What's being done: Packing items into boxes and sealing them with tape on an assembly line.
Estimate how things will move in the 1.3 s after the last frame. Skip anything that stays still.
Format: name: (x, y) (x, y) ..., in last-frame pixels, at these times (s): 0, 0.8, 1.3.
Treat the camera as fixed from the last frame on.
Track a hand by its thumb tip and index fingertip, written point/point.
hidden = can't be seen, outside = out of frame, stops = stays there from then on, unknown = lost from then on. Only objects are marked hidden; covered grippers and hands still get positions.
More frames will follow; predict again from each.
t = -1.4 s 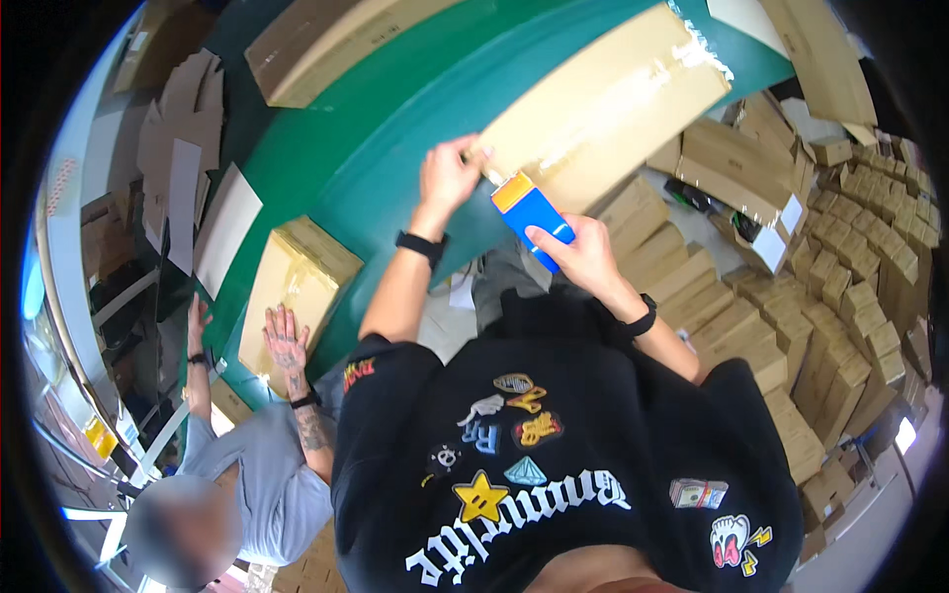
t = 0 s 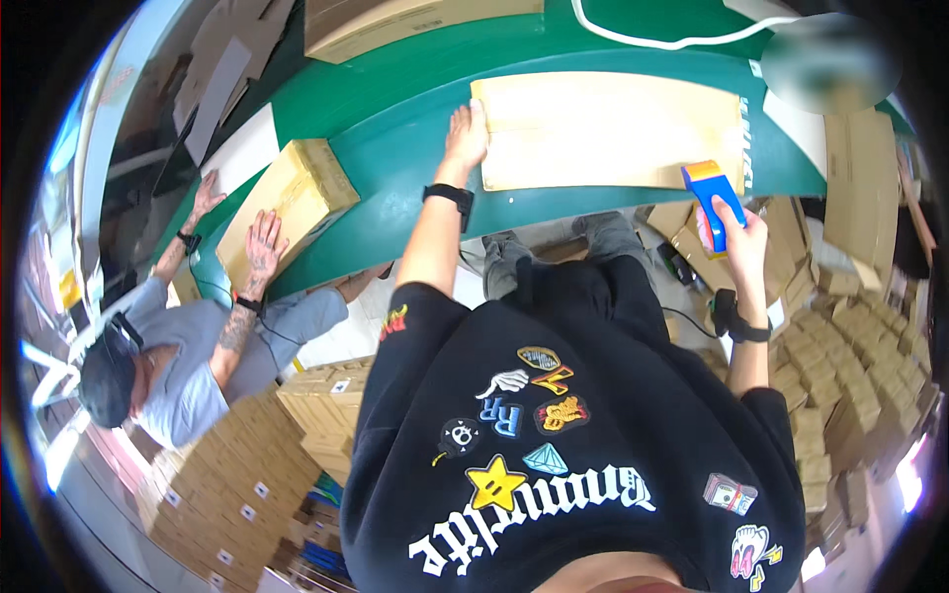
blue and orange tape dispenser: (715, 202) (693, 186) (693, 186)
long cardboard box: (608, 132) (652, 152) (670, 168)
left hand: (480, 124)/(461, 121) (546, 128)/(540, 104) (746, 183)/(731, 162)
right hand: (716, 203)/(708, 214) (717, 236)/(735, 225) (740, 210)/(728, 202)

